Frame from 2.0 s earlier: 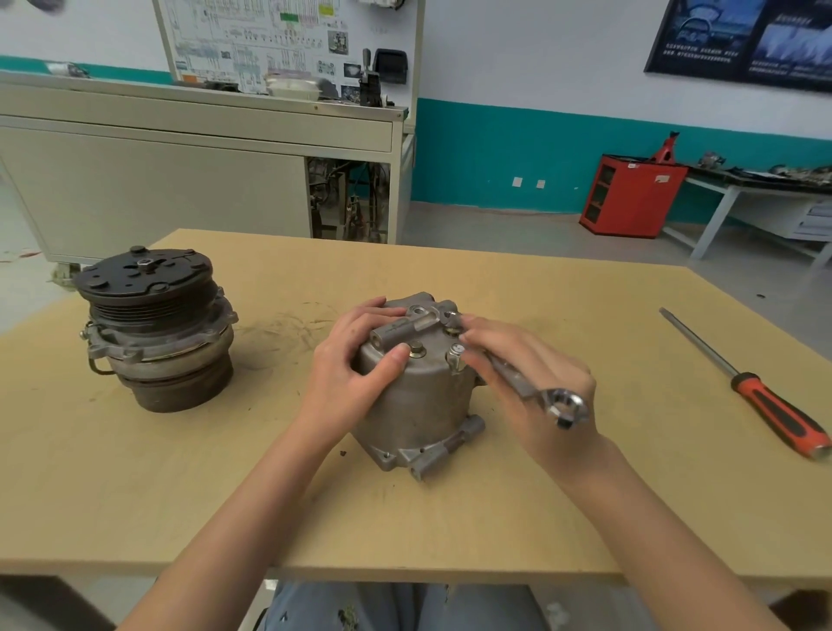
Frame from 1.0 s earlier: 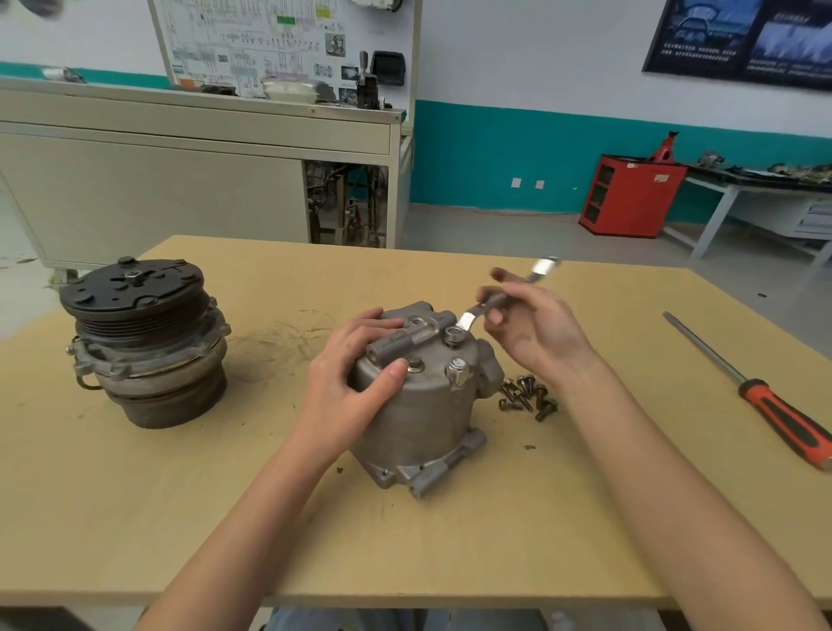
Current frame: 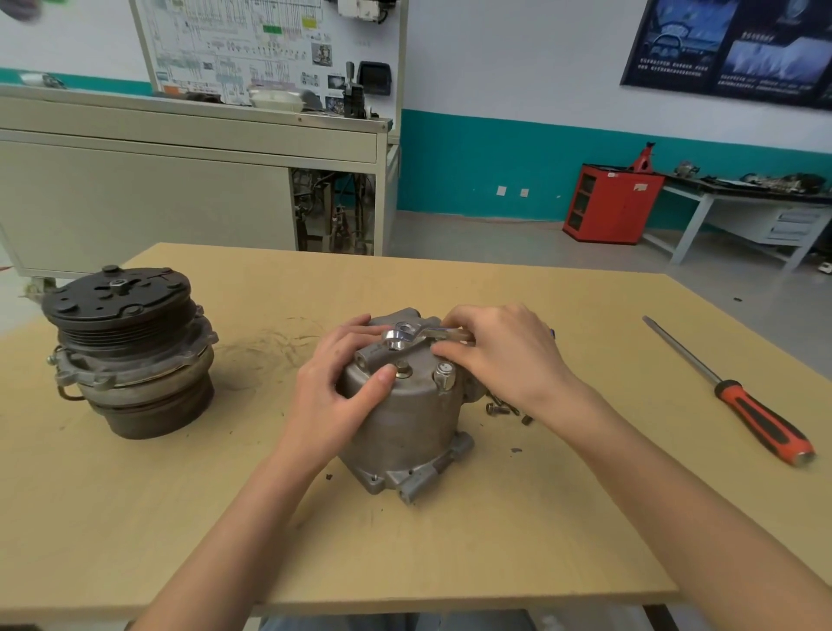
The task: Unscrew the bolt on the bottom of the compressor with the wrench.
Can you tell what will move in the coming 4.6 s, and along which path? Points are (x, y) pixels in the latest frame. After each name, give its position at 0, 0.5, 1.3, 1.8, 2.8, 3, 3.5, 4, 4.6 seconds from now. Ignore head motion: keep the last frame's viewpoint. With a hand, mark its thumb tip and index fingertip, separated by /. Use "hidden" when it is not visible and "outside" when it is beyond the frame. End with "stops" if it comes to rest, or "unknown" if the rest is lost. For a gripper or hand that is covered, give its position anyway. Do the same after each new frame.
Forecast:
silver offset ring wrench: (455, 336) (551, 296) (606, 283) (540, 383) (516, 435) (509, 433) (516, 399) (467, 302) (452, 251)
gray aluminum compressor housing: (406, 407) (408, 407) (416, 398) stops
hex flange bolt: (486, 342) (527, 337) hidden hidden (589, 407) stops
hex flange bolt: (403, 371) (403, 371) (403, 371) hidden hidden hidden hidden (446, 347) (445, 351)
left hand: (390, 363)/(396, 337) (391, 362)/(396, 342) (448, 390)/(398, 353) (453, 392)/(399, 348) (453, 372)/(397, 343) (451, 379)/(399, 343) (447, 382)/(393, 346) (449, 385)/(394, 345) (442, 395)/(396, 325)
right hand: (425, 335)/(432, 321) (521, 319)/(535, 326) (599, 268)/(561, 280) (487, 351)/(479, 352) (480, 376)/(463, 390) (498, 402)/(474, 385) (517, 386)/(493, 379) (464, 272)/(461, 272) (467, 212)/(461, 216)

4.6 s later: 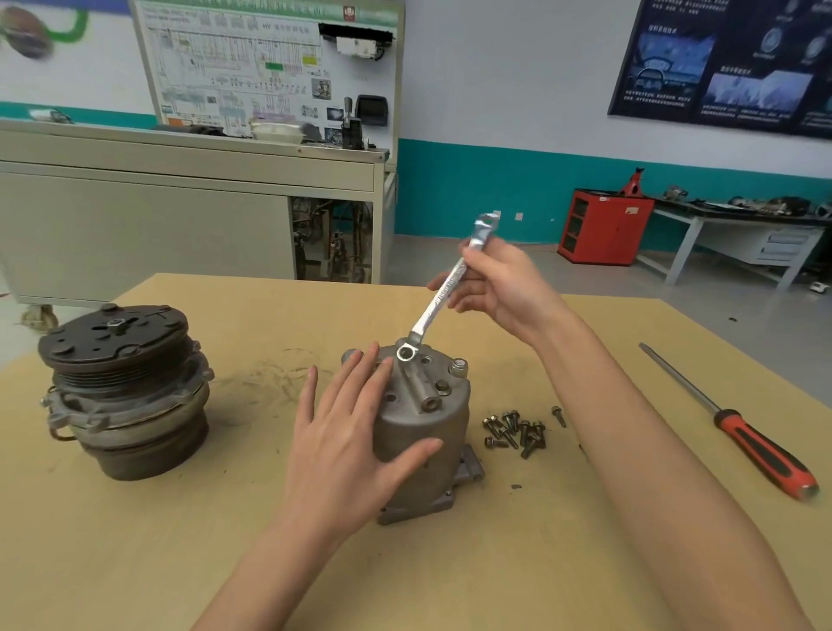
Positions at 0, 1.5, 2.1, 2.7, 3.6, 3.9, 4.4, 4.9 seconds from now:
silver offset ring wrench: (447, 286) (474, 475) (531, 435) (402, 332) (514, 399) (498, 446) (461, 337) (414, 300)
right hand: (462, 248)/(456, 252) (447, 446)/(427, 437) (513, 420)/(502, 402) (367, 304)/(358, 321) (487, 376)/(475, 379) (463, 420)/(464, 415) (459, 313)/(450, 313) (387, 266)/(375, 283)

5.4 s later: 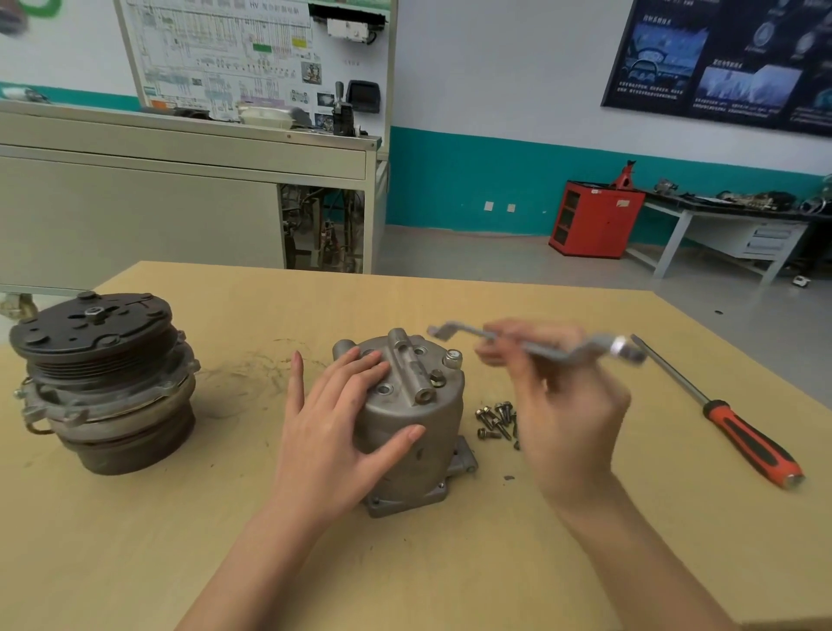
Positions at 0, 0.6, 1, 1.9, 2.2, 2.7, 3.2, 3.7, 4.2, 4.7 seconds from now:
silver offset ring wrench: (533, 347) (485, 458) (445, 324) (508, 300) (545, 385) (489, 465) (498, 447) (407, 322) (460, 255) (468, 446)
right hand: (499, 335)/(493, 332) (459, 444)/(449, 431) (447, 308)/(434, 300) (527, 264)/(526, 276) (517, 368)/(509, 361) (456, 453)/(460, 429) (468, 439)/(464, 424) (385, 301)/(378, 313) (456, 236)/(445, 230) (450, 420)/(449, 405)

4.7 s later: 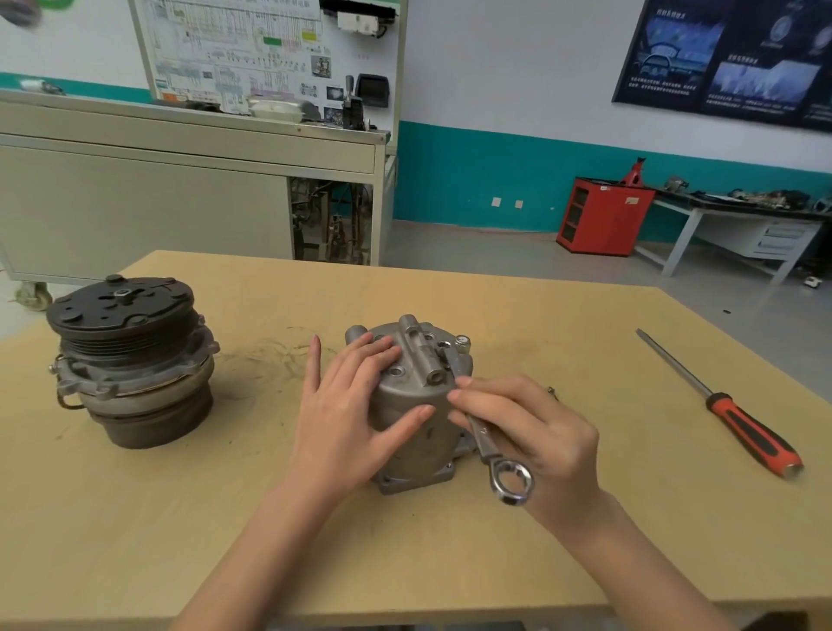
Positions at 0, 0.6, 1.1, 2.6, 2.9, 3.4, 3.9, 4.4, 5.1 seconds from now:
silver offset ring wrench: (476, 423) (493, 431) (475, 314) (502, 403) (496, 419) (521, 404) (406, 307) (447, 258) (506, 398)
right hand: (460, 398)/(459, 385) (473, 413)/(472, 398) (475, 316)/(466, 311) (477, 380)/(478, 377) (470, 392)/(474, 389) (499, 389)/(483, 387) (376, 287)/(367, 303) (453, 241)/(442, 246) (473, 374)/(468, 376)

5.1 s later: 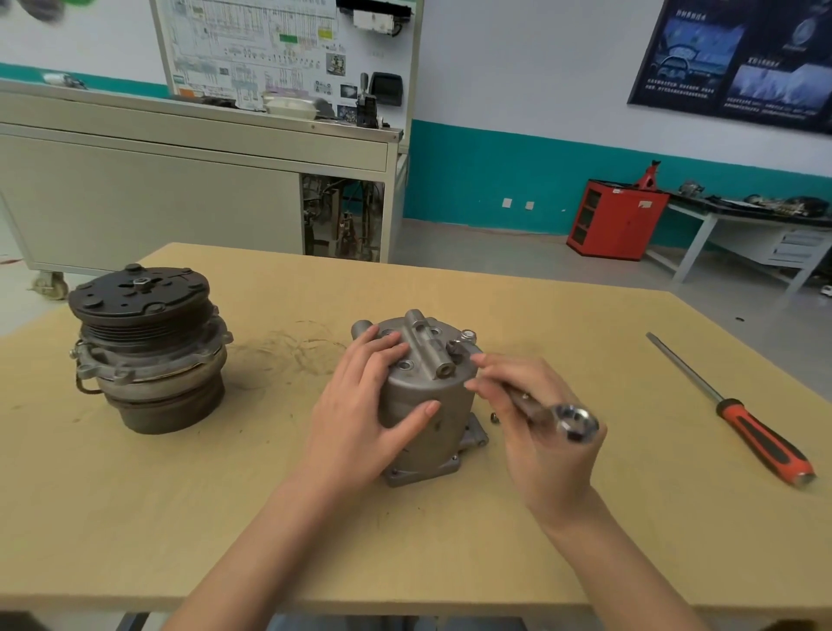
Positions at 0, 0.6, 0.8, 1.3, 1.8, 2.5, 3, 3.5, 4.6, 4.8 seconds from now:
silver offset ring wrench: (516, 394) (488, 311) (439, 304) (444, 242) (534, 370) (495, 313) (415, 303) (499, 267) (527, 377) (503, 409)
right hand: (484, 368)/(478, 372) (489, 299)/(484, 295) (418, 284)/(411, 296) (445, 222)/(436, 226) (516, 355)/(495, 340) (504, 304)/(508, 294) (392, 289)/(373, 297) (503, 263)/(487, 256) (513, 359)/(491, 353) (479, 396)/(471, 381)

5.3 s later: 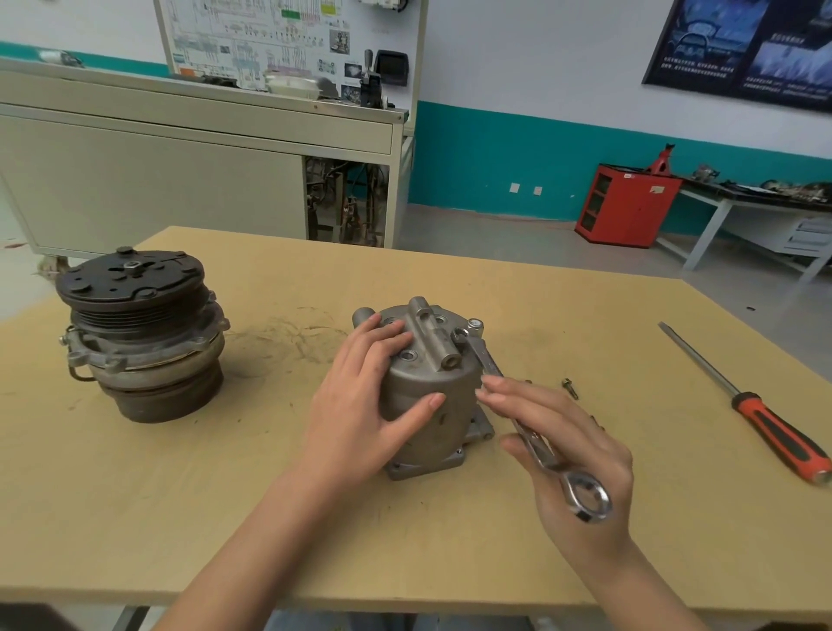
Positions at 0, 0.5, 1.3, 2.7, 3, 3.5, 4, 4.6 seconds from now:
silver offset ring wrench: (517, 416) (549, 388) (427, 283) (535, 318) (617, 374) (599, 411) (500, 413) (472, 397)
gray aluminum compressor housing: (429, 390) (429, 389) (429, 387) (430, 390) (429, 390) (428, 389) (406, 377) (402, 366)
hex flange bolt: (459, 337) (459, 337) (460, 342) (479, 300) (560, 361) (562, 398) stops
left hand: (442, 389)/(413, 337) (441, 392)/(413, 336) (441, 390)/(416, 336) (441, 392)/(415, 334) (441, 393)/(415, 335) (440, 393)/(416, 334) (403, 376)/(391, 320) (400, 363)/(387, 305)
right hand: (503, 418)/(488, 393) (542, 371)/(508, 377) (391, 252)/(390, 274) (484, 288)/(479, 287) (556, 343)/(560, 353) (554, 386)/(569, 395) (469, 360)/(453, 378) (485, 375)/(474, 358)

